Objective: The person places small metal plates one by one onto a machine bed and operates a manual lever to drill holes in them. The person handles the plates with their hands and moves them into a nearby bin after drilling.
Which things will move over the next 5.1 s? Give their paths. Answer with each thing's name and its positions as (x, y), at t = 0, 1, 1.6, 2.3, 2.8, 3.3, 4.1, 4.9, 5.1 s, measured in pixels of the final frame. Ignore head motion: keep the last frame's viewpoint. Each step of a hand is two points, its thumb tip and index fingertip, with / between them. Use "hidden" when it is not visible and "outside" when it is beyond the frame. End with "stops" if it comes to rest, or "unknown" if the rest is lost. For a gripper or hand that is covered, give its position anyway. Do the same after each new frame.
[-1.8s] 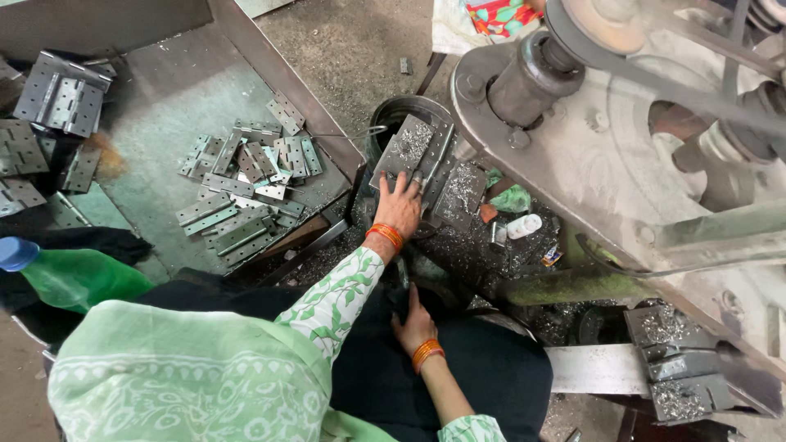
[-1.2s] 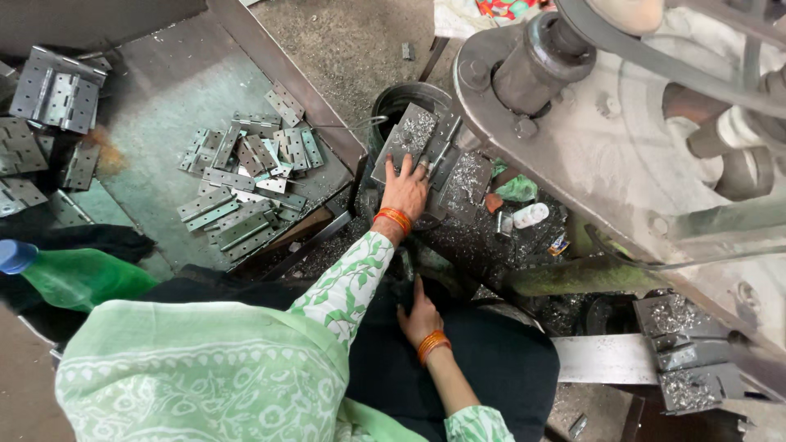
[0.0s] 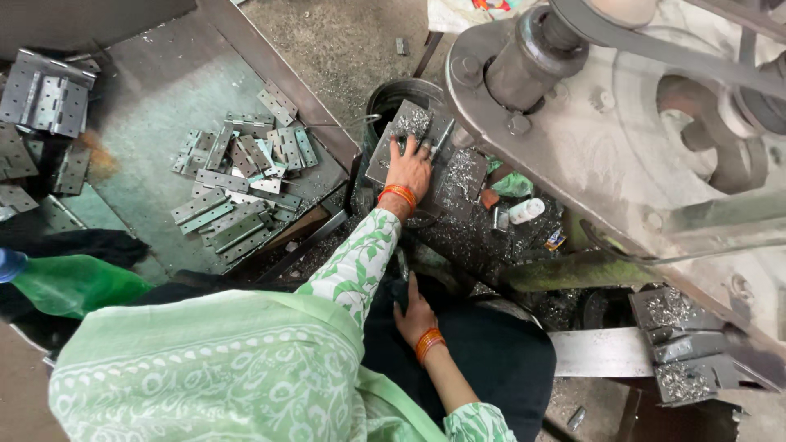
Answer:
machine lever with dark grip: (400, 286) (411, 274) (421, 283) (400, 292) (403, 287) (405, 283) (397, 287) (401, 276) (405, 275)
perforated steel hinge plate: (437, 145) (408, 215) (419, 177) (421, 174) (426, 163) (432, 153) (436, 138) hidden hidden
perforated steel hinge plate: (246, 246) (246, 246) (246, 246) (246, 246) (246, 246) (246, 246) (246, 246) (221, 226) (228, 222)
left hand: (424, 168)/(425, 155) (396, 227)/(396, 212) (386, 169)/(388, 144) (409, 206)/(408, 197) (414, 190)/(416, 178) (418, 176)/(418, 166) (421, 173)/(421, 163) (236, 207)/(237, 202) (245, 204)/(248, 190)
right hand: (395, 304)/(414, 270) (406, 284)/(415, 253) (435, 209)/(439, 189) (395, 313)/(416, 278) (399, 304)/(418, 268) (402, 298)/(421, 262) (389, 306)/(409, 271) (397, 289)/(414, 254) (399, 290)/(418, 254)

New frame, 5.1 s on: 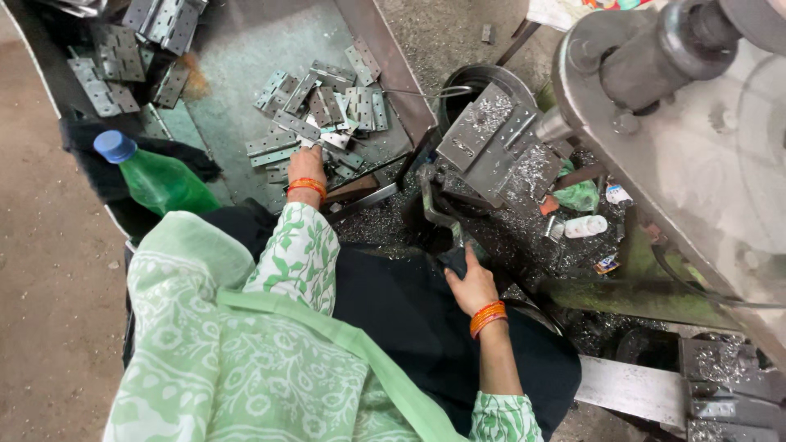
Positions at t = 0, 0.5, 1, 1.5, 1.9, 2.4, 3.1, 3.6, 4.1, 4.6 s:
machine lever with dark grip: (456, 258) (456, 262) (458, 261) (460, 255) (447, 271) (443, 269) (445, 270) (453, 264) (459, 259) (455, 267)
perforated steel hinge plate: (298, 172) (505, 149) (521, 138) (520, 132) (521, 129) (521, 127) (522, 131) stops
left hand: (313, 160)/(318, 148) (475, 161)/(489, 135) (478, 185)/(479, 179) (482, 178)/(483, 171) (484, 178)/(482, 169) (485, 178)/(485, 163) (483, 172)/(488, 162) (492, 160)/(493, 152) stops
right hand: (446, 271)/(471, 241) (445, 274)/(470, 245) (450, 273)/(472, 247) (452, 271)/(474, 245) (434, 289)/(462, 258) (431, 289)/(460, 257) (434, 285)/(460, 255) (444, 279)/(467, 251) (451, 272)/(472, 246) (445, 277)/(470, 248)

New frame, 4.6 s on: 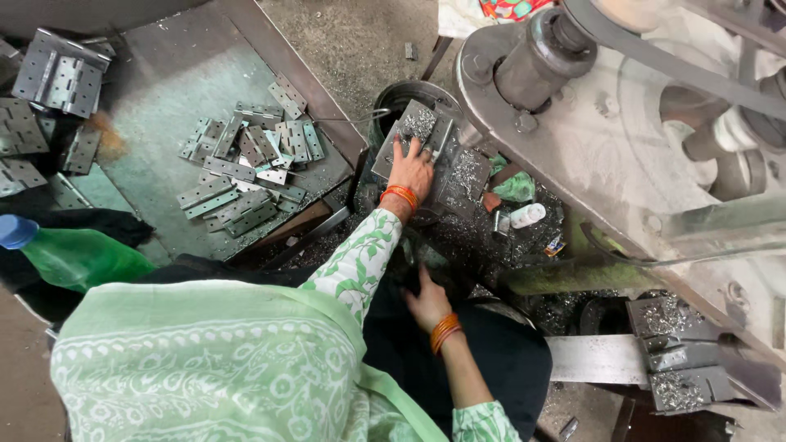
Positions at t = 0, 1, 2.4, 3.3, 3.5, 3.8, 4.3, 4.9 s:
perforated steel hinge plate: (440, 142) (411, 196) (426, 171) (429, 155) (432, 157) (433, 152) (440, 142) (441, 135)
left hand: (425, 170)/(426, 160) (401, 215)/(403, 202) (415, 195)/(416, 184) (419, 184)/(420, 173) (419, 183)/(421, 172) (421, 180)/(422, 170) (421, 174)/(424, 162) (426, 168)/(427, 158)
right hand: (403, 290)/(422, 256) (403, 282)/(420, 254) (394, 306)/(415, 271) (408, 288)/(426, 255) (396, 300)/(417, 265) (397, 296)/(418, 261) (396, 298)/(415, 265) (394, 296)/(412, 264)

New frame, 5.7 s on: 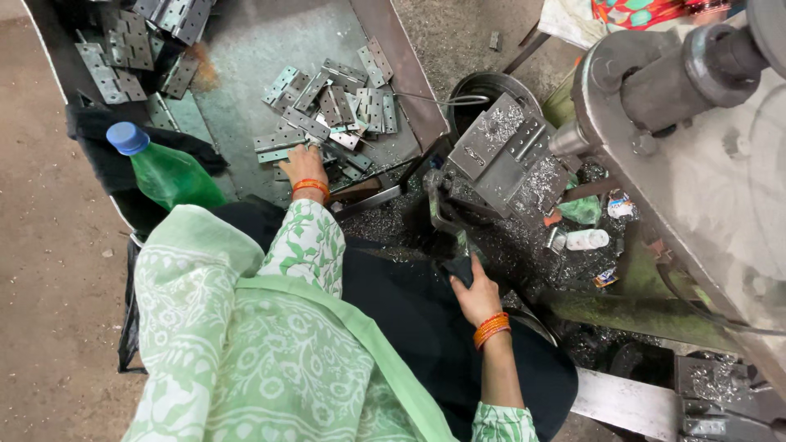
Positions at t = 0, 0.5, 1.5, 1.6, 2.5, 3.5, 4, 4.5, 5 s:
machine lever with dark grip: (459, 266) (464, 270) (450, 280) (450, 281) (462, 267) (453, 269) (461, 269) (474, 292) (474, 292)
perforated steel hinge plate: (301, 166) (473, 161) (531, 141) (532, 146) (530, 136) (531, 133) (491, 192) (518, 206) (506, 181)
left hand: (313, 163)/(314, 153) (466, 168)/(466, 144) (491, 190)/(494, 175) (489, 189)/(496, 169) (497, 171)/(499, 163) (506, 165)/(508, 154) (463, 217)/(468, 203) (493, 189)/(494, 179) (484, 204)/(486, 188)
right hand: (452, 278)/(476, 251) (451, 281)/(476, 252) (435, 293)/(464, 264) (435, 294)/(466, 264) (452, 282)/(477, 256) (442, 283)/(471, 254) (451, 280)/(477, 253) (515, 226)/(540, 208) (493, 222)/(506, 197)

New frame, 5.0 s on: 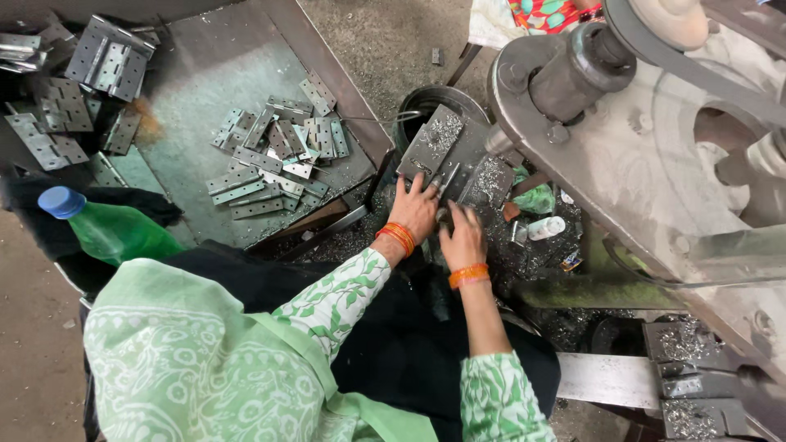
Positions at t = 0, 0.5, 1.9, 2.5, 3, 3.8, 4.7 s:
machine lever with dark grip: (438, 297) (410, 285) (418, 275) (409, 275) (415, 281) (410, 287) (422, 277)
perforated steel hinge plate: (443, 188) (447, 168) (453, 153) (460, 142) (461, 142) (446, 163) hidden
left hand: (432, 212)/(432, 197) (432, 198)/(433, 188) (439, 178)/(439, 169) (443, 173)/(444, 160) (442, 176)/(444, 165) (433, 181)/(439, 166) (278, 204)/(278, 186)
right hand: (442, 227)/(451, 203) (399, 301)/(424, 268) (412, 292)/(431, 262) (403, 292)/(426, 258) (407, 293)/(427, 264) (403, 302)/(427, 270) (417, 290)/(435, 261)

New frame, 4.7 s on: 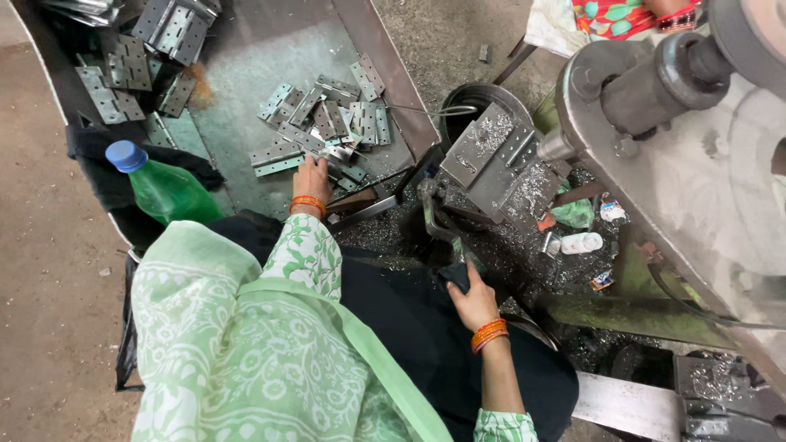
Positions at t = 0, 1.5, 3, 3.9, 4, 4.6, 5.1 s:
machine lever with dark grip: (457, 273) (443, 284) (447, 277) (454, 276) (453, 276) (457, 293) (470, 279)
perforated steel hinge plate: (314, 172) (529, 144) (522, 143) (491, 205) (489, 205) (534, 208) (501, 181)
left hand: (321, 180)/(322, 163) (484, 197)/(486, 184) (491, 178)/(491, 170) (454, 221)/(461, 206) (455, 220)/(461, 207) (481, 184)/(490, 159) (472, 200)/(477, 187)
right hand: (450, 285)/(471, 258) (431, 296)/(461, 265) (438, 289)/(462, 263) (444, 287)/(470, 258) (443, 289)/(468, 262) (520, 225)/(536, 211) (468, 262)/(492, 233)

